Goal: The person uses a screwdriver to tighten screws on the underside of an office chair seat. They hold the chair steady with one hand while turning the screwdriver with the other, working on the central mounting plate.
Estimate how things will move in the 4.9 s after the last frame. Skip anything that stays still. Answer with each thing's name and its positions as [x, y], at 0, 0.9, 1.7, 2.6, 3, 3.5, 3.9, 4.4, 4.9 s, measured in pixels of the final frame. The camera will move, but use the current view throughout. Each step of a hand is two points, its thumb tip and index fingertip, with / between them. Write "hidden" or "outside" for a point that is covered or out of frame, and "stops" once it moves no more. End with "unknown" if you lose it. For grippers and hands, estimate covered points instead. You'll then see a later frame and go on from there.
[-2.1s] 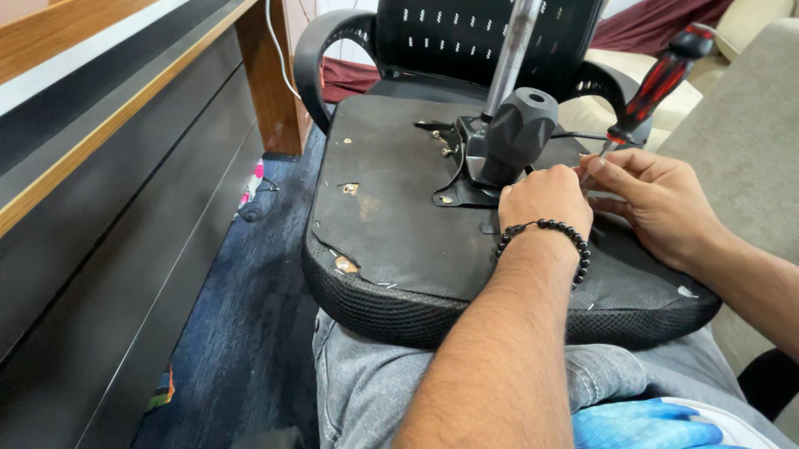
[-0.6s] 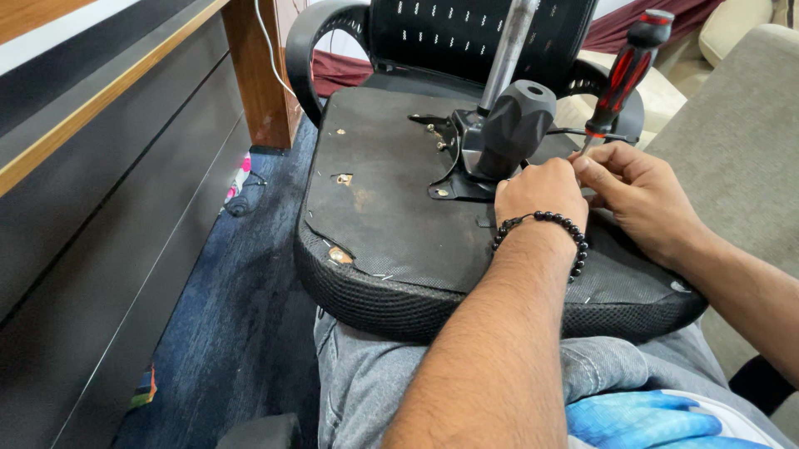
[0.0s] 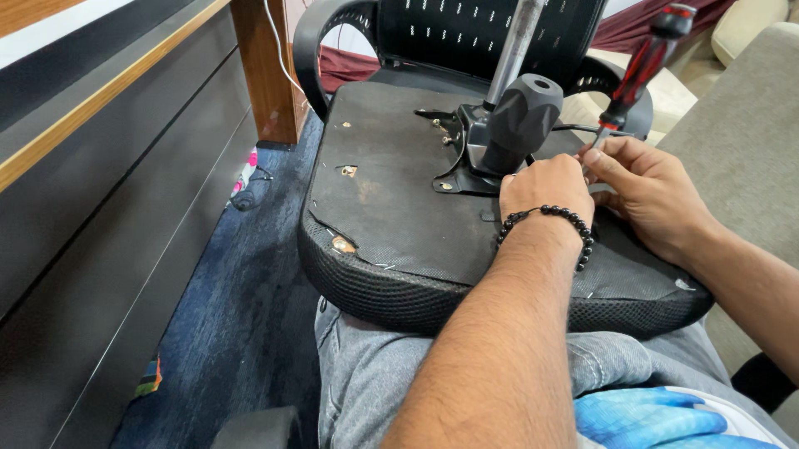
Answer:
red and black screwdriver: [622, 101] [637, 111] [631, 111] [637, 115] [637, 116] [636, 115] [623, 110] [624, 106] [626, 104]
left hand: [574, 186]/[571, 188] [580, 199]/[569, 192] [573, 191]/[568, 193] [582, 180]/[567, 189] [589, 179]/[567, 184] [585, 180]/[563, 181] [576, 187]/[563, 184] [572, 191]/[563, 187] [584, 187]/[571, 174]
right hand: [597, 152]/[584, 157] [594, 152]/[596, 156] [606, 154]/[578, 154] [596, 153]/[585, 161] [602, 153]/[602, 159] [601, 151]/[588, 161] [598, 151]/[578, 153] [603, 147]/[578, 158] [596, 152]/[572, 153]

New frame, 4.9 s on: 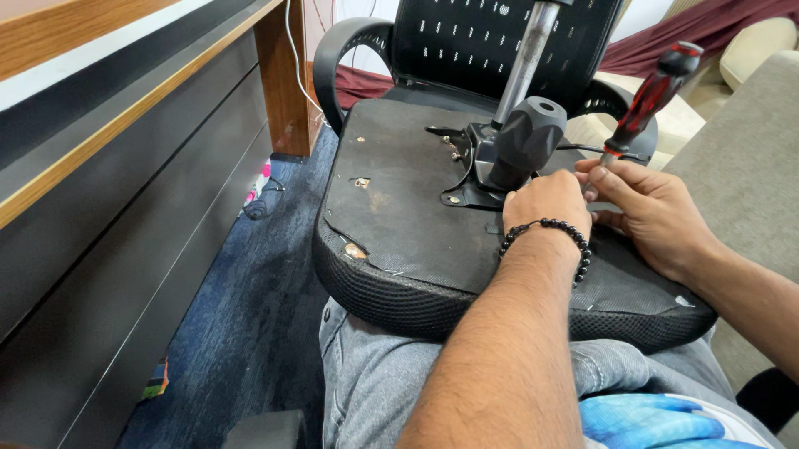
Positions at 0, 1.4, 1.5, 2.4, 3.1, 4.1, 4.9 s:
left hand: [590, 204]/[577, 191] [579, 209]/[571, 198] [591, 212]/[570, 201] [583, 209]/[573, 197] [587, 212]/[569, 200] [576, 206]/[575, 192] [570, 204]/[566, 203]
right hand: [601, 170]/[578, 170] [607, 173]/[587, 175] [604, 172]/[582, 174] [600, 170]/[593, 172] [603, 169]/[594, 177] [603, 169]/[598, 169] [608, 167]/[593, 155]

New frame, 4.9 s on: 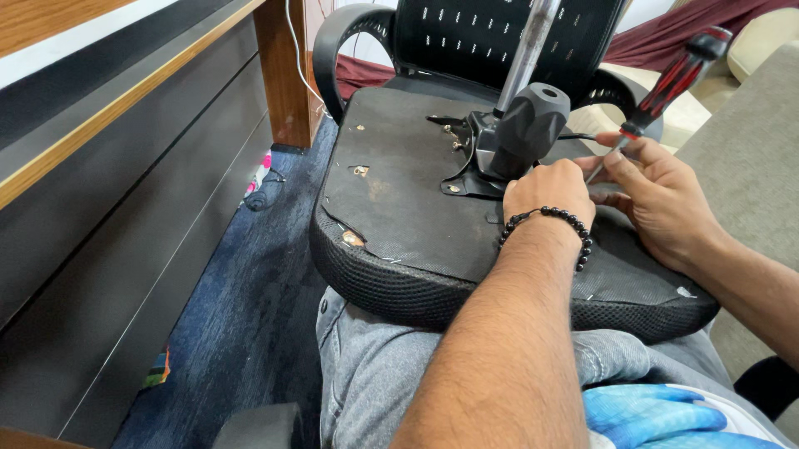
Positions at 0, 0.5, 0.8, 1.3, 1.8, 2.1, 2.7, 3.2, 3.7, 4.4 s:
red and black screwdriver: [643, 115] [635, 112] [624, 117] [643, 115] [647, 113] [638, 106] [644, 116] [630, 112] [650, 120] [665, 133]
left hand: [574, 193]/[570, 192] [577, 195]/[572, 190] [573, 185]/[564, 186] [576, 187]/[575, 190] [582, 191]/[578, 193] [582, 194]/[575, 193] [580, 182]/[569, 193] [591, 195]/[568, 193] [577, 188]/[567, 190] [587, 193]/[573, 193]
right hand: [615, 154]/[599, 142] [609, 158]/[584, 159] [602, 166]/[597, 164] [603, 161]/[586, 158] [603, 159]/[591, 163] [602, 165]/[579, 164] [603, 166]/[582, 164] [599, 166]/[585, 166] [609, 163]/[591, 166] [609, 161]/[598, 169]

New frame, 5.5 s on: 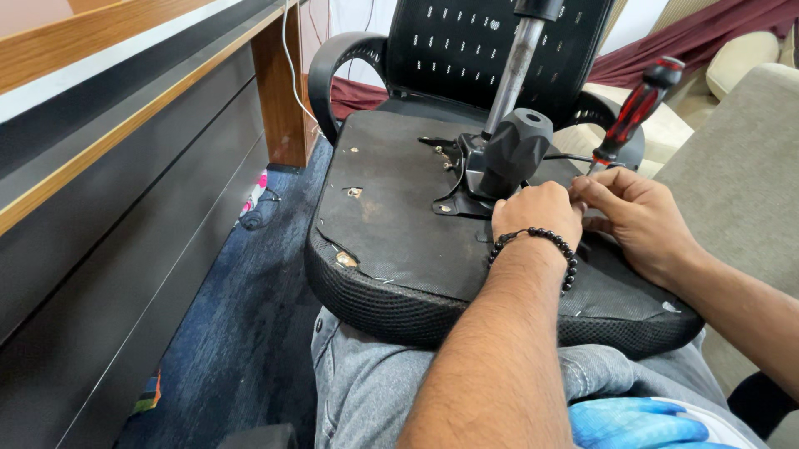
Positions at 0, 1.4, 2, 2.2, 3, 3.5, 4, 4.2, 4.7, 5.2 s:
red and black screwdriver: [618, 135] [608, 140] [615, 137] [615, 136] [615, 134] [634, 151] [626, 141] [624, 140] [615, 134] [622, 141]
left hand: [578, 210]/[558, 213] [568, 222]/[560, 217] [571, 212]/[559, 214] [573, 217]/[561, 213] [569, 211]/[559, 211] [566, 216]/[557, 215] [570, 220]/[557, 212] [568, 215]/[556, 212] stops
right hand: [588, 178]/[576, 187] [590, 185]/[569, 183] [589, 182]/[582, 185] [589, 183]/[581, 183] [593, 178]/[570, 183] [591, 184]/[595, 180] [592, 182]/[592, 184] [591, 181]/[586, 185] [589, 179]/[582, 178] [592, 181]/[581, 185]

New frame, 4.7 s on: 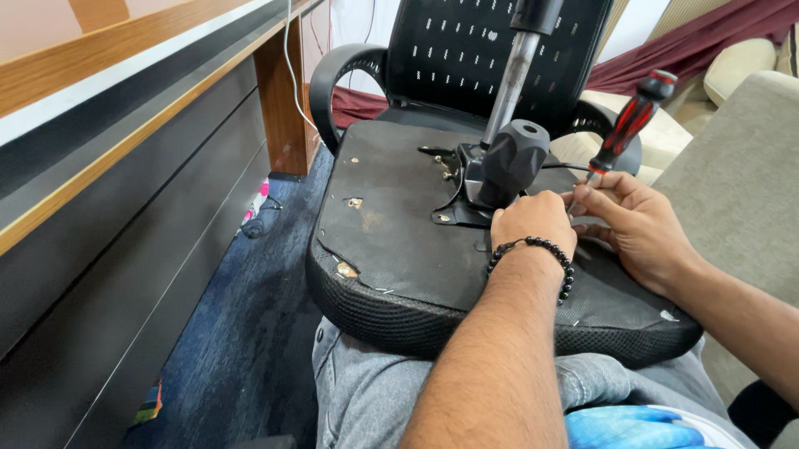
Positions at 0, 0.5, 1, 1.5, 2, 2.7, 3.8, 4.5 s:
red and black screwdriver: [613, 145] [620, 151] [614, 144] [610, 145] [619, 147] [617, 146] [614, 144] [628, 154]
right hand: [587, 189]/[580, 187] [590, 190]/[579, 195] [589, 186]/[579, 184] [586, 190]/[563, 187] [592, 196]/[581, 197] [596, 189]/[576, 193] [591, 187]/[568, 189] [587, 190]/[588, 195]

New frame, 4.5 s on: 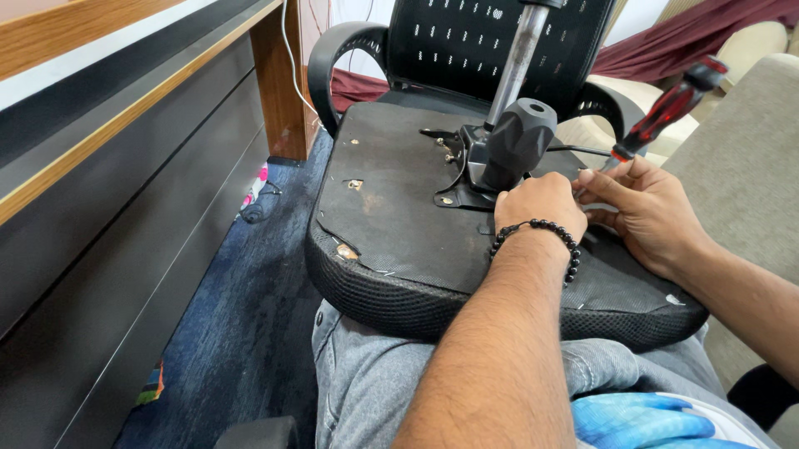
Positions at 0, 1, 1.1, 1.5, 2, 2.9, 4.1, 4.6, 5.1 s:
red and black screwdriver: [639, 135] [632, 129] [633, 130] [620, 124] [617, 125] [618, 125] [620, 126] [628, 127] [633, 129]
right hand: [595, 173]/[596, 178] [597, 171]/[586, 180] [596, 171]/[586, 179] [598, 170]/[579, 174] [592, 171]/[583, 174] [596, 174]/[584, 179] [597, 175]/[578, 179] [595, 174]/[583, 180] [593, 172]/[589, 172]

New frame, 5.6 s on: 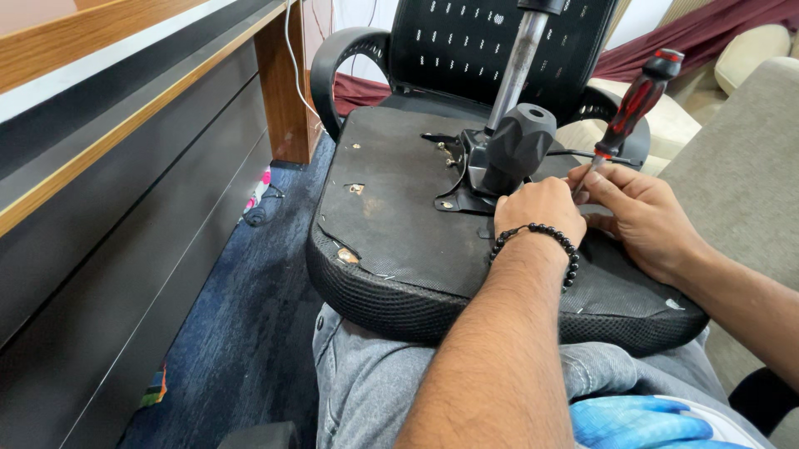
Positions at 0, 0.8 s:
right hand: [593, 175]/[571, 179] [597, 175]/[588, 181]

